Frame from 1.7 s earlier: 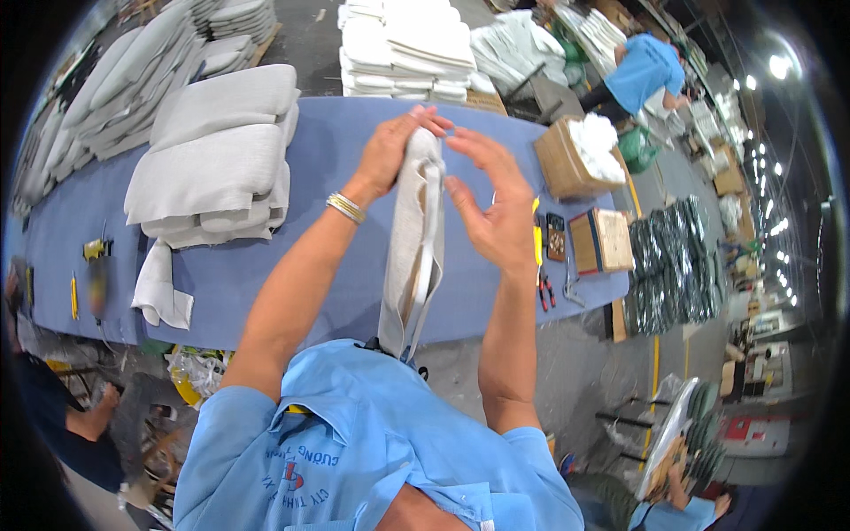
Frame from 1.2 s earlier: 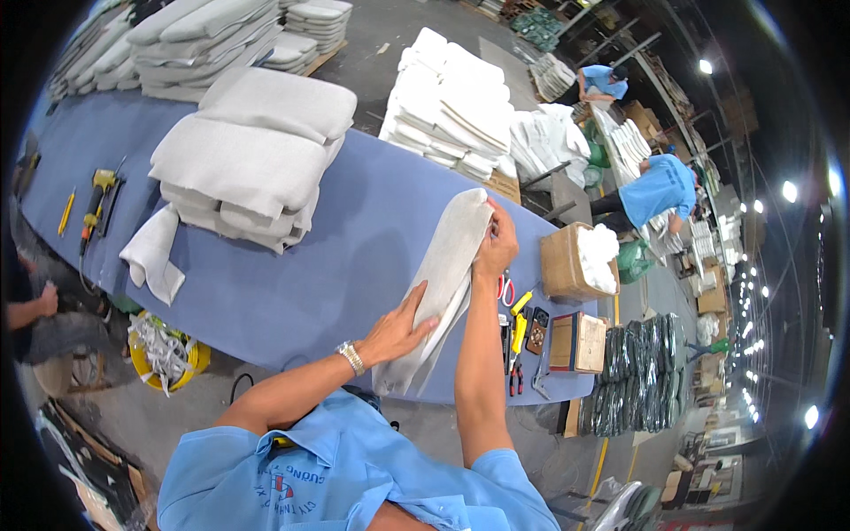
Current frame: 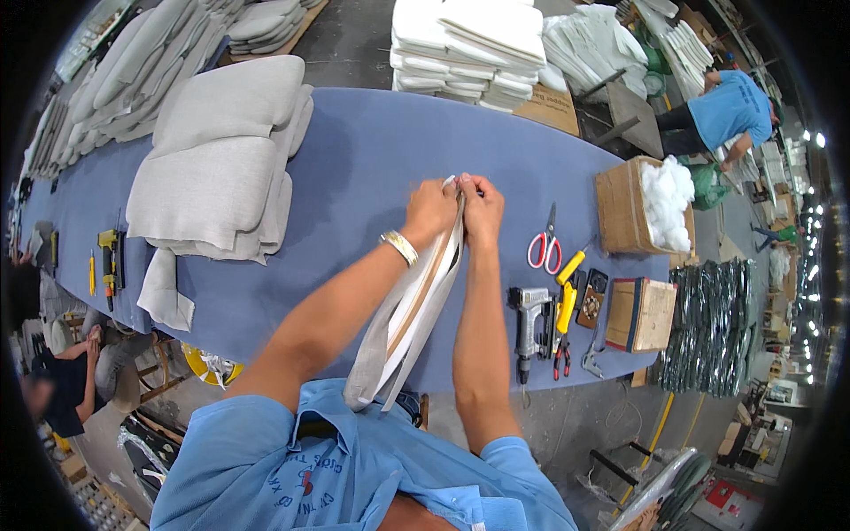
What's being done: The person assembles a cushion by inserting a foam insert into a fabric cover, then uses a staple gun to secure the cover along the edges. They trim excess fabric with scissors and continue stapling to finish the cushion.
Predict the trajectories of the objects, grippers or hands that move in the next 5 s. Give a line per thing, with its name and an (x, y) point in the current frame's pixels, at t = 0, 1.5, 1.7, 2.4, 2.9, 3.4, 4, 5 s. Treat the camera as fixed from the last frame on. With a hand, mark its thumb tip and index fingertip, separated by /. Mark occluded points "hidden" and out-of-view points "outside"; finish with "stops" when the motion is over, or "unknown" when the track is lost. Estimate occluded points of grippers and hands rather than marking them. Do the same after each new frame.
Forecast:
grey fabric-covered cushion: (414, 295) (444, 303) (447, 304) (453, 296) (457, 294) (457, 292) (456, 302) (447, 307)
silver pneumatic staple gun: (531, 323) (531, 323) (531, 323) (568, 302) (553, 269) (549, 270) (546, 271) (534, 258)
left hand: (450, 185)/(447, 197) (490, 222)/(502, 209) (491, 225)/(502, 204) (495, 243)/(504, 206) (496, 252)/(508, 209) (494, 253)/(508, 208) (518, 209)/(501, 236) (514, 195)/(504, 225)
right hand: (462, 177)/(458, 182) (505, 244)/(489, 248) (508, 260)/(503, 256) (550, 304)/(564, 281) (538, 276)/(539, 236) (539, 269)/(531, 229) (534, 268)/(523, 224) (530, 262)/(524, 218)

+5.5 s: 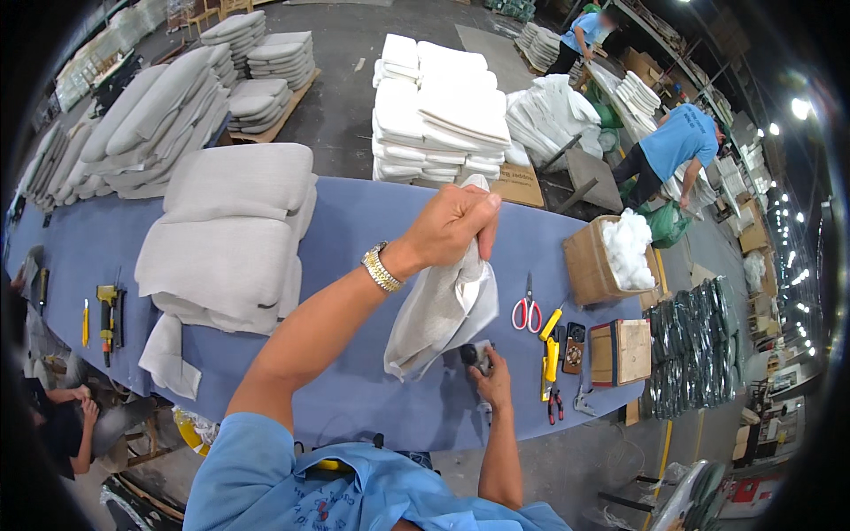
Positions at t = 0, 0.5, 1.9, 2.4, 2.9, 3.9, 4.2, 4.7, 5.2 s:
grey fabric-covered cushion: (441, 295) (441, 355) (322, 400) (380, 376) (303, 350) (394, 357) (405, 354) (426, 359) (423, 354)
silver pneumatic staple gun: (478, 362) (468, 383) stops
left hand: (498, 202)/(480, 254) (439, 412)/(441, 326) (250, 447)/(240, 411) (304, 328)/(312, 294) (210, 284)/(246, 283) (413, 288)/(418, 285) (437, 276)/(445, 261) (452, 279)/(452, 285) (441, 284)/(444, 289)
right hand: (476, 364)/(495, 343) (508, 259)/(470, 242) (453, 319)/(420, 327) (311, 344)/(318, 324) (365, 396)/(361, 351) (442, 281)/(434, 289) (446, 282)/(453, 298) (448, 288)/(450, 294) (436, 312)/(445, 314)

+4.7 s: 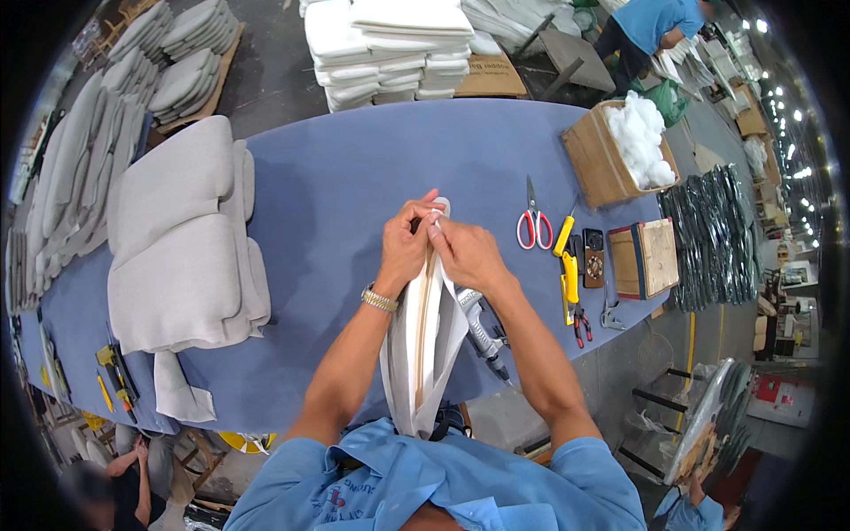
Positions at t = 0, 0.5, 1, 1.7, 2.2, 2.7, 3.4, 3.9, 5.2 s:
grey fabric-covered cushion: (424, 321) (418, 319) (414, 322) (416, 311) (414, 307) (415, 301) (421, 302) (420, 303) (417, 350)
silver pneumatic staple gun: (481, 329) (481, 329) (481, 329) (505, 282) (480, 239) (472, 229) (469, 222) (472, 217) (477, 320)
left hand: (435, 214)/(436, 221) (421, 225)/(426, 229) (438, 222)/(443, 194) (435, 235)/(443, 196) (437, 238)/(441, 193) (438, 241)/(442, 194) (447, 189)/(456, 226) (444, 185)/(456, 221) (422, 389)/(392, 324)
right hand: (431, 230)/(436, 233) (423, 261)/(434, 260) (452, 272)/(457, 271) (492, 303)/(505, 262) (485, 270)/(473, 215) (484, 253)/(459, 209) (480, 246)/(454, 204) (482, 245)/(453, 198) (631, 310)/(608, 246)

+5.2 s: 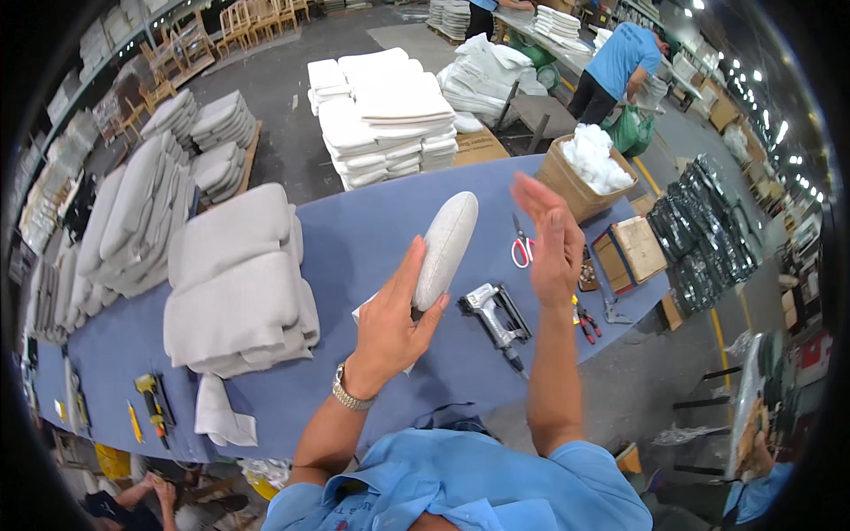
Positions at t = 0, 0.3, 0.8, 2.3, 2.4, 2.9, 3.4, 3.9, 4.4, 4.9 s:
grey fabric-covered cushion: (436, 263) (419, 285) (419, 292) hidden hidden hidden (491, 368) (442, 306) (402, 299) (386, 314)
left hand: (443, 301)/(419, 241) (437, 316)/(410, 246) (400, 296)/(398, 229) outside unknown
right hand: (552, 207)/(527, 182) (445, 211)/(426, 210) (414, 159)/(397, 221) unknown

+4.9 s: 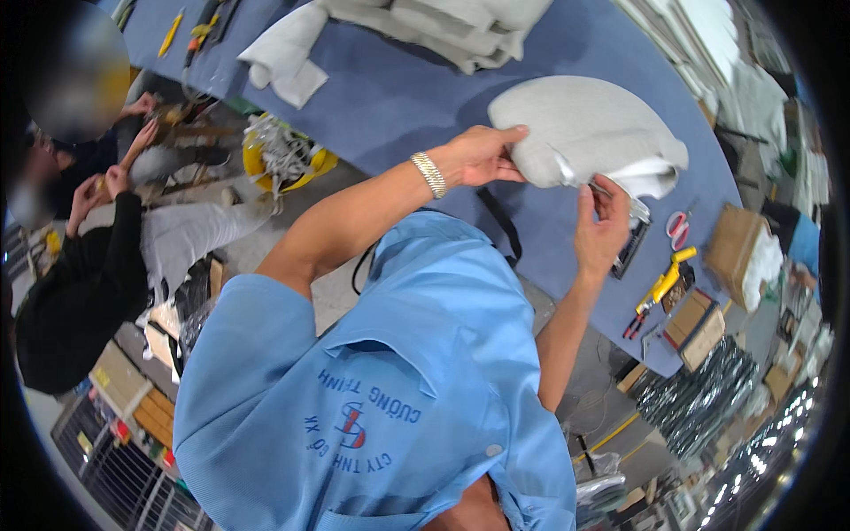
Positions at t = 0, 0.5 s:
left hand: (525, 129)/(528, 143) (403, 230)/(393, 238)
right hand: (584, 189)/(596, 179) (569, 196)/(574, 193)

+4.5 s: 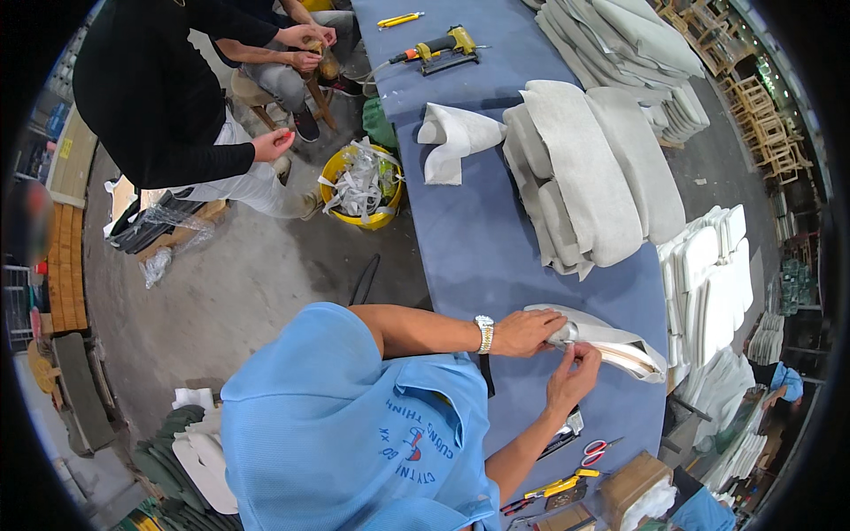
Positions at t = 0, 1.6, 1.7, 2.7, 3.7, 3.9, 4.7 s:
grey fabric-covered cushion: (598, 342) (598, 370) (600, 373) (575, 365) (588, 363) (587, 363) (582, 373)
left hand: (547, 350)/(562, 319) (533, 384)/(546, 358) (528, 375)/(539, 348) (514, 389)/(531, 364) (509, 368)/(530, 349) (505, 368)/(524, 350) (499, 375)/(510, 353)
right hand: (571, 347)/(574, 351) (552, 392)/(557, 387) (547, 384)/(550, 377) (536, 386)/(542, 382) (522, 369)/(534, 364) (515, 368)/(526, 365) (510, 391)/(518, 387)

